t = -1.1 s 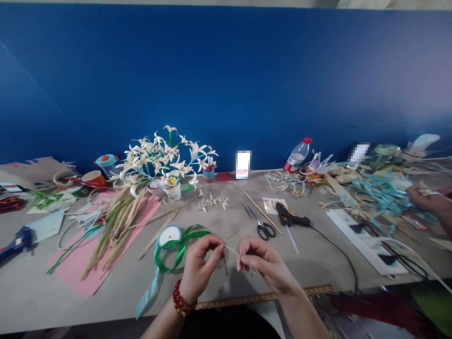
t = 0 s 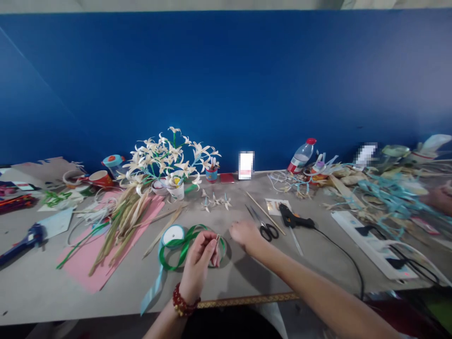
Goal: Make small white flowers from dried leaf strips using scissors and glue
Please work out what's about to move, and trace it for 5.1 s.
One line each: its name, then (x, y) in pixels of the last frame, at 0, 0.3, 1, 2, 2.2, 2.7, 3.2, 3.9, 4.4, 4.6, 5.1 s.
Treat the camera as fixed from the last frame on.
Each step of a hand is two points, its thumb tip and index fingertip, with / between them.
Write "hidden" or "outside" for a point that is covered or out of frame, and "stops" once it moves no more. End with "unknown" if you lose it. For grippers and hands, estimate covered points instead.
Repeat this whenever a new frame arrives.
left hand: (216, 239)/(218, 240) (213, 238)/(214, 236) (220, 240)/(219, 239) (220, 242)/(224, 245) (219, 239)/(221, 240) (218, 240)/(220, 241) (218, 239)/(220, 241) (220, 242)/(222, 241) (219, 246)/(221, 244) (219, 248)/(222, 244) (218, 252)/(224, 247)
right hand: (227, 235)/(227, 230) (225, 236)/(224, 230) (226, 242)/(226, 234) (227, 240)/(227, 238) (227, 243)/(225, 244) (224, 244)/(224, 246) (224, 244)/(224, 246) (226, 245)/(227, 248) (225, 246)/(224, 248) (225, 246)/(224, 249) (223, 246)/(227, 250)

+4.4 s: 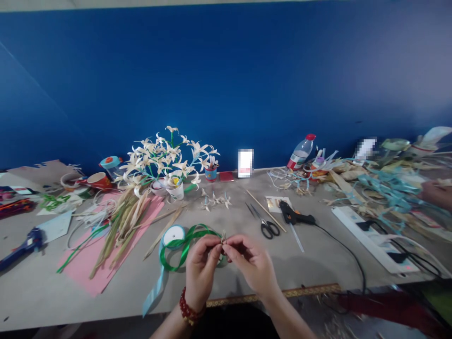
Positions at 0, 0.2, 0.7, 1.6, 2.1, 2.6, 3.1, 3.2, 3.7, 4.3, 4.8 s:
left hand: (219, 246)/(221, 244) (220, 248)/(223, 244) (219, 252)/(224, 247) (225, 251)/(228, 255) (225, 251)/(227, 254) (226, 250)/(228, 252) (226, 245)/(224, 249) (225, 244)/(224, 248) (225, 245)/(224, 250) (228, 248)/(228, 253) (230, 249)/(230, 257)
right hand: (225, 246)/(224, 248) (226, 246)/(225, 249) (224, 246)/(227, 250) (227, 251)/(231, 248) (230, 250)/(231, 249) (231, 245)/(229, 247) (229, 242)/(225, 244) (229, 241)/(225, 244) (228, 242)/(228, 248) (231, 244)/(238, 247) (233, 249)/(238, 249)

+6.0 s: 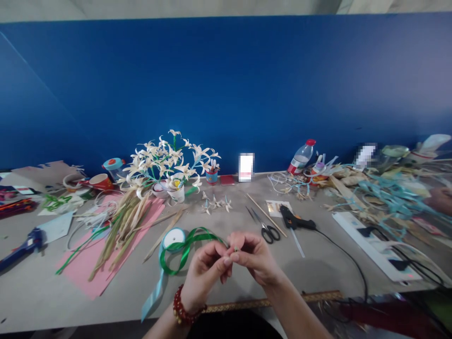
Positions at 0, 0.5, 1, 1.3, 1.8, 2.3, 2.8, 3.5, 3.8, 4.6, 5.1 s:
thin green stem with pale leaf-strip tip: (232, 253) (230, 249) (232, 243) (232, 241) (233, 240) (230, 242) (232, 243) (232, 244) (231, 244) (227, 239) (228, 235)
left hand: (230, 258)/(226, 262) (227, 252)/(227, 260) (227, 247)/(231, 251) (226, 247)/(233, 246) (226, 245)/(232, 248) (227, 243)/(228, 252) (229, 244)/(230, 254) (231, 246)/(228, 253) (231, 246)/(229, 252) (228, 245)/(230, 246) (228, 240)/(230, 241)
right hand: (233, 257)/(238, 257) (229, 249)/(239, 252) (231, 235)/(239, 243) (231, 233)/(240, 241) (232, 232)/(242, 241) (228, 236)/(232, 238) (230, 236)/(236, 241) (232, 235)/(233, 239) (232, 235)/(235, 240) (229, 238)/(230, 245) (230, 236)/(231, 242)

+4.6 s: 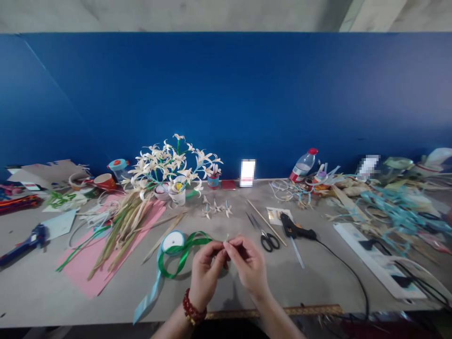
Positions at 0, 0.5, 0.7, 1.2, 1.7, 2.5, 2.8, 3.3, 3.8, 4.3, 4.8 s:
thin green stem with pale leaf-strip tip: (226, 245) (227, 241) (227, 241) (227, 243) (228, 246) (216, 246) (212, 247) (207, 244) (208, 244) (220, 246) (226, 248)
left hand: (226, 250)/(228, 251) (227, 246)/(229, 247) (226, 247)/(227, 249) (228, 247)/(228, 247) (228, 249)/(228, 251) (216, 245)/(216, 250) (213, 245)/(213, 251) (206, 245)/(207, 249) (208, 245)/(208, 251) (219, 246)/(220, 249) (225, 250)/(224, 254)
right hand: (228, 244)/(228, 251) (229, 242)/(230, 248) (229, 242)/(229, 244) (229, 243)/(231, 248) (230, 246)/(232, 251) (232, 250)/(231, 254) (231, 256)/(230, 262) (222, 260)/(216, 245) (227, 252)/(225, 242) (234, 249)/(229, 250) (232, 252)/(228, 251)

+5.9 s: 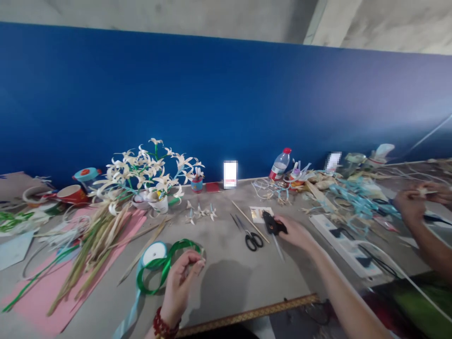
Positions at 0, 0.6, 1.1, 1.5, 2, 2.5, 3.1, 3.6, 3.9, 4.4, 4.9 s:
thin green stem with pale leaf-strip tip: (202, 259) (203, 258) (206, 260) (208, 260) (210, 259) (218, 262) (213, 265) stops
black hot glue gun: (273, 225) (272, 224) (285, 218) (297, 212) (330, 202) (264, 273) (246, 273) (244, 273) stops
left hand: (203, 260)/(203, 265) (204, 261)/(203, 266) (206, 261)/(205, 265) (208, 261)/(208, 266) (210, 261)/(209, 266) (219, 259)/(216, 265) (214, 261)/(213, 264) stops

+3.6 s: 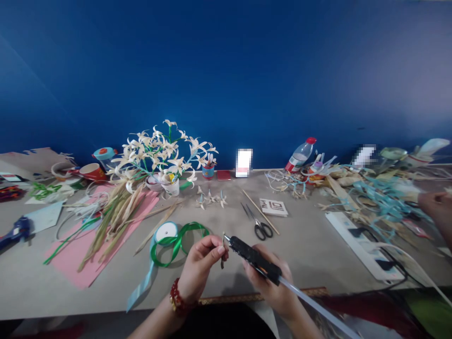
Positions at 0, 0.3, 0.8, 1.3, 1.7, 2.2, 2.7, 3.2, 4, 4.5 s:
thin green stem with pale leaf-strip tip: (223, 250) (223, 248) (223, 248) (222, 247) (222, 247) (221, 248) (211, 251) (209, 255) (196, 216) (204, 229)
black hot glue gun: (256, 260) (255, 258) (255, 257) (254, 258) (254, 260) (255, 258) (288, 223) (289, 223) stops
left hand: (224, 247)/(223, 249) (224, 246)/(222, 249) (224, 245)/(223, 248) (223, 244)/(222, 247) (224, 245)/(222, 247) (222, 245)/(221, 248) (211, 249)/(208, 252) (210, 252)/(207, 255) (199, 219)/(198, 220) (207, 225)/(203, 233)
right hand: (246, 261)/(250, 267) (246, 261)/(250, 267) (245, 259)/(252, 268) (244, 260)/(252, 269) (244, 261)/(253, 271) (246, 260)/(252, 266) (295, 233)/(290, 220) unknown

